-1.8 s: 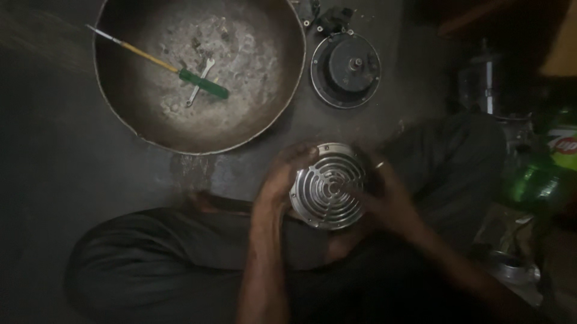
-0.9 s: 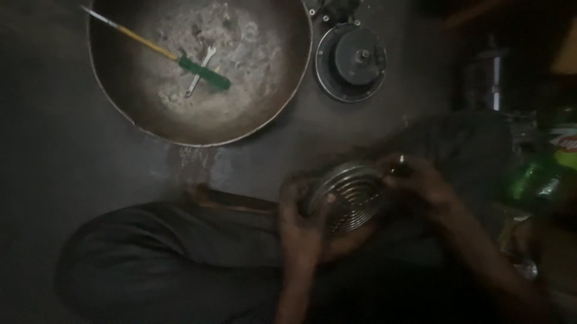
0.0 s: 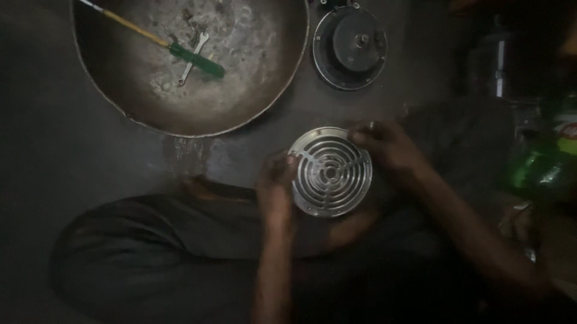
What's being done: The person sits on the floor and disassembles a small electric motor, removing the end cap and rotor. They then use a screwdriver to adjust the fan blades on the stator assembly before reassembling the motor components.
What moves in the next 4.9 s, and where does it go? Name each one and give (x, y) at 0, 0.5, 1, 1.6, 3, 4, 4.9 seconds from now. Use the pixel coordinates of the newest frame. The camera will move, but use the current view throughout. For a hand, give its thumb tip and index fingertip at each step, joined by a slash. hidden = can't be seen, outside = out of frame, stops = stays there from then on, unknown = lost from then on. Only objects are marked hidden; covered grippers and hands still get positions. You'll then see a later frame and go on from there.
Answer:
round motor unit with chrome grille: (330, 172) (320, 163) (301, 137) (307, 137) (311, 143) (305, 158) (305, 153)
left hand: (294, 159)/(293, 153) (283, 158)/(279, 154) (267, 141)/(263, 137) (273, 139)/(270, 136) (273, 140)/(269, 134) (279, 134)/(277, 125) (277, 132)/(277, 123)
right hand: (355, 137)/(350, 136) (354, 147)/(348, 137) (332, 115)/(331, 108) (339, 120)/(335, 117) (332, 140)/(353, 141) (187, 48)/(185, 40) (280, 85)/(275, 78)

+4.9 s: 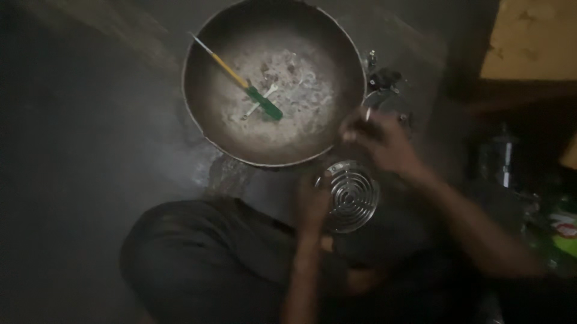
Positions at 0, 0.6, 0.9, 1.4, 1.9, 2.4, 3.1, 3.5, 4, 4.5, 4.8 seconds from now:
round motor unit with chrome grille: (348, 196) (352, 198) (353, 198) (353, 199) (358, 202) (353, 197) (348, 195) (346, 191) (350, 195) stops
screwdriver with green handle and yellow shaft: (241, 81) (241, 81) (241, 81) (241, 81) (241, 81) (241, 81) (241, 82) (368, 114) (398, 169) (394, 168) (392, 166)
left hand: (327, 173)/(326, 166) (330, 177)/(331, 168) (334, 172)/(335, 167) (331, 170)/(336, 165) (350, 178)/(345, 167) (357, 185)/(340, 167) (336, 168)/(330, 168) (337, 172)/(332, 163) stops
right hand: (346, 136)/(341, 130) (344, 169)/(346, 162) (347, 167)/(346, 156) (347, 165)/(342, 149) (350, 167)/(342, 154) (356, 173)/(357, 150) (268, 110)/(270, 95) (419, 136)/(427, 112) (460, 183)/(477, 162) (450, 178)/(460, 158) (442, 173)/(456, 152)

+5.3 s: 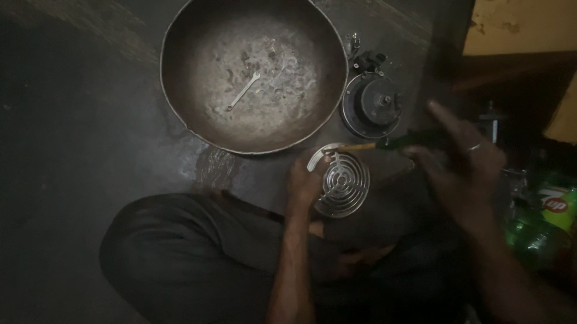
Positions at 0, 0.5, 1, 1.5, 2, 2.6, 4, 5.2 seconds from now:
round motor unit with chrome grille: (339, 180) (342, 178) (346, 179) (354, 171) (346, 167) stops
screwdriver with green handle and yellow shaft: (371, 146) (375, 138) (396, 150) (425, 157) (418, 154) (389, 147) (399, 145) (390, 151)
left hand: (328, 159)/(322, 151) (329, 159)/(323, 151) (334, 159)/(325, 150) (348, 163)/(322, 150) (260, 69)/(255, 62) (256, 38)/(257, 32) (289, 53)/(297, 42) (291, 63)/(297, 57)
right hand: (408, 148)/(431, 105) (419, 135)/(441, 93) (431, 149)/(459, 107) (456, 154)/(487, 118) (445, 156)/(470, 124) (421, 160)/(436, 135) (418, 157)/(424, 137) (411, 166)/(413, 147)

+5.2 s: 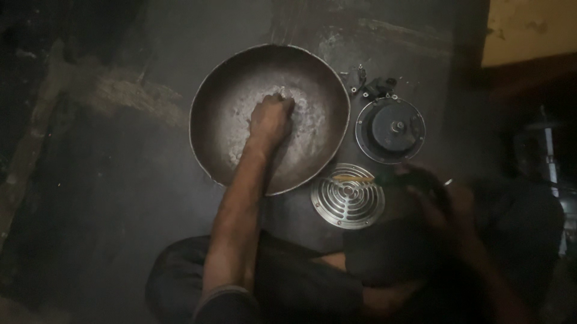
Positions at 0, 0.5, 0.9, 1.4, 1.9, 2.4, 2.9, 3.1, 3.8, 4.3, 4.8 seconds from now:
round motor unit with chrome grille: (348, 195) (348, 195) (358, 201) (355, 201) (357, 202) (359, 203) (360, 202) (361, 202) (360, 199) stops
screwdriver with green handle and yellow shaft: (371, 179) (390, 183) (398, 188) (394, 190) (399, 190) (404, 190) (400, 196) (395, 200) (395, 190) stops
left hand: (286, 113)/(291, 108) (308, 146)/(301, 138) (320, 203)/(318, 196) (321, 205)/(323, 199) (323, 206)/(319, 192) (326, 206)/(316, 192) (326, 206)/(320, 192) (329, 203)/(321, 192) (325, 201)/(325, 192) (325, 198)/(326, 192) (325, 198)/(319, 190)
right hand: (412, 189)/(408, 171) (432, 182)/(438, 154) (444, 182)/(450, 150) (440, 181)/(444, 150) (446, 182)/(452, 153) (450, 184)/(457, 155) (446, 195)/(463, 154) (438, 202)/(457, 155) (444, 186)/(440, 169) (444, 187)/(443, 173) (446, 185)/(447, 172)

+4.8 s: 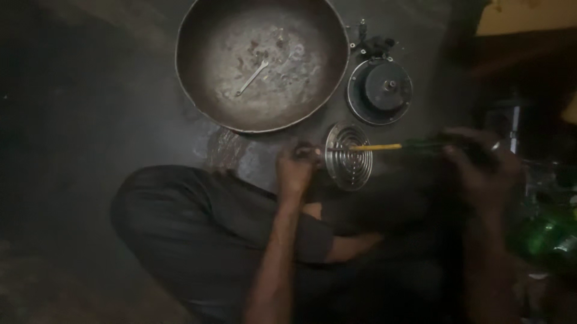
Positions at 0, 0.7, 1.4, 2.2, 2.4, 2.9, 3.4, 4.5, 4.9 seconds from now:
round motor unit with chrome grille: (348, 157) (304, 148) (313, 145) (324, 133) (319, 128) (322, 143) (336, 146) (358, 141) (371, 136)
screwdriver with green handle and yellow shaft: (397, 146) (387, 138) (393, 139) (417, 155) (417, 168) (420, 139) (416, 127) (411, 134) (412, 133)
left hand: (317, 151)/(312, 143) (333, 155)/(315, 139) (337, 152)/(322, 139) (362, 150)/(354, 141) (359, 146)/(349, 135) (347, 142)/(341, 134) (338, 140)/(341, 134) (330, 136)/(326, 133) (333, 145)/(336, 136)
right hand: (448, 145)/(453, 132) (433, 139)/(467, 101) (443, 135)/(457, 114) (442, 170)/(435, 150) (445, 172)/(442, 156) (458, 153)/(464, 142) (447, 126)/(461, 127) (442, 140)/(453, 133) (440, 141)/(445, 134)

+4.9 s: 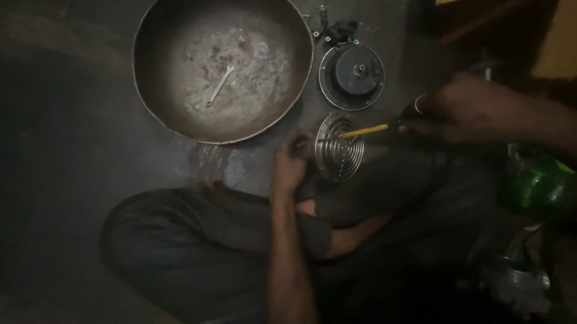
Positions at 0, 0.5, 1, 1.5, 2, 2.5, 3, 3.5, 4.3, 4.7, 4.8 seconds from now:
screwdriver with green handle and yellow shaft: (383, 127) (382, 122) (383, 121) (382, 133) (384, 135) (436, 152) (426, 155) (355, 148) (348, 142) stops
left hand: (308, 146)/(310, 136) (307, 142)/(307, 132) (282, 159)/(278, 148) (293, 161)/(292, 152) (295, 147)/(292, 147) (347, 162)/(347, 156) (286, 155)/(280, 145) (280, 174)/(281, 181) (279, 179)/(278, 181) stops
right hand: (411, 132)/(416, 123) (408, 129)/(415, 120) (412, 128)/(436, 118) (413, 137)/(427, 127) (419, 139)/(419, 126) (474, 157)/(479, 146) (459, 166)/(466, 151) (390, 145)/(370, 130) (370, 143)/(359, 125) (366, 144)/(358, 130) (366, 145)/(359, 131)

